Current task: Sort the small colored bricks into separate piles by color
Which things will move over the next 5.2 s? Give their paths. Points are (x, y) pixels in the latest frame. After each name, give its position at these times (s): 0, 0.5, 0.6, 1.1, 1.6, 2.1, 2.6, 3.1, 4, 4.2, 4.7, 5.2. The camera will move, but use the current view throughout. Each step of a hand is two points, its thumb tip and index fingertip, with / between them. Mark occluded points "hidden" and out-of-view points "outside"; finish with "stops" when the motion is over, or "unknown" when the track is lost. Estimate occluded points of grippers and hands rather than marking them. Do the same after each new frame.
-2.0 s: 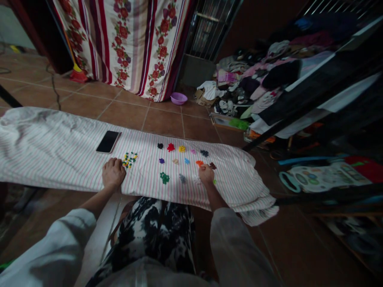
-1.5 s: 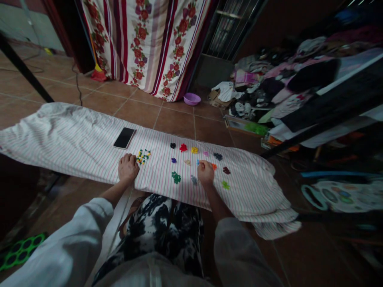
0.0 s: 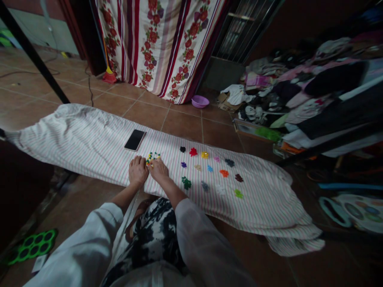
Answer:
small lime green brick: hidden hidden hidden (150, 164) (170, 165) (211, 173) (226, 180) hidden hidden hidden hidden hidden
right hand: (149, 165)/(150, 165) (149, 164)/(150, 164) (150, 164)/(150, 164) (152, 165)/(152, 163) (172, 166)/(171, 164) (212, 173)/(212, 171) (228, 180)/(228, 179) (229, 182)/(227, 178) (230, 183)/(225, 179) (229, 181)/(225, 177) (198, 169)/(193, 166) (165, 166)/(160, 162)

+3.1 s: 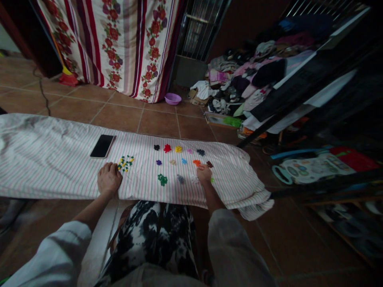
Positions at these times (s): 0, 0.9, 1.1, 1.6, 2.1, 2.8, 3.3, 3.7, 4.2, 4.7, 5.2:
small green brick: hidden hidden hidden hidden hidden (130, 162) (133, 165) (158, 170) (159, 175) hidden hidden
right hand: (200, 169)/(199, 166) (201, 170)/(197, 168) (200, 168)/(196, 166) (170, 163)/(166, 161) (137, 167)/(132, 164) (132, 165)/(130, 162) (135, 168)/(132, 167) (158, 173)/(155, 170) (157, 177)/(156, 176) (158, 175)/(156, 176) (144, 169)/(141, 167)

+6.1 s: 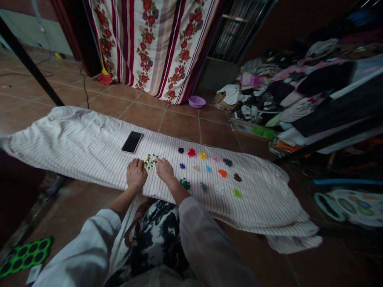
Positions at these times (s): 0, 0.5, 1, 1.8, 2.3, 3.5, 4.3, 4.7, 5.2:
small green brick: (156, 161) (156, 164) (176, 174) (183, 181) hidden hidden hidden hidden hidden
small green brick: hidden hidden hidden hidden hidden hidden (160, 159) (169, 171) (183, 182)
right hand: (158, 164)/(154, 161) (158, 167)/(156, 167) (176, 175)/(174, 173) (185, 184)/(181, 180) (180, 183)/(178, 181) (160, 162)/(154, 158) (163, 160)/(158, 158) (171, 172)/(167, 170) (185, 185)/(181, 183)

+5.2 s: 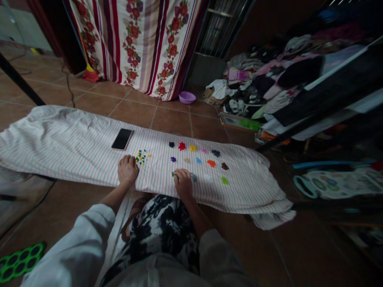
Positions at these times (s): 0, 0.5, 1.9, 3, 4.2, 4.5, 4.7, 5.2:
small white brick: hidden hidden hidden (148, 157) (212, 178) hidden hidden hidden
left hand: (134, 163)/(135, 159) (138, 166)/(134, 159) (120, 163)/(123, 162) stops
right hand: (176, 175)/(173, 175) (179, 177)/(173, 174) (161, 165)/(157, 162) (149, 160)/(147, 158) (212, 179)/(209, 177) (213, 180)/(210, 175) (213, 180)/(211, 174) (202, 175)/(200, 171)

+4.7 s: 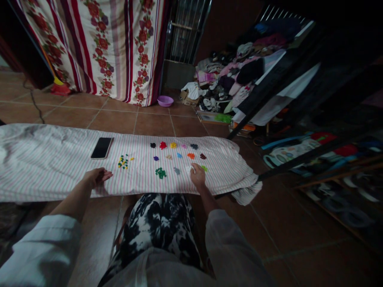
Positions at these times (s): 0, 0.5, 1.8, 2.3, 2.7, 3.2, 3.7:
right hand: (193, 169)/(190, 165) (182, 167)/(180, 164) (119, 162)/(118, 162) (119, 160)/(117, 161) (118, 159)/(117, 161) (121, 161)/(120, 161) (122, 160)/(118, 160)

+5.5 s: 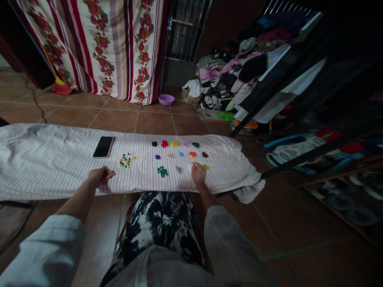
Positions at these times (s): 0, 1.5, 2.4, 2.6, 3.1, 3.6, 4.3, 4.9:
small green brick: hidden hidden hidden hidden (129, 159) (133, 161) (159, 166) hidden
right hand: (194, 166)/(191, 164) (182, 159)/(179, 155) (131, 160)/(127, 156) (130, 160)/(127, 157) (130, 160)/(128, 160) (135, 163)/(131, 161) (160, 168)/(157, 167) (156, 171)/(155, 167)

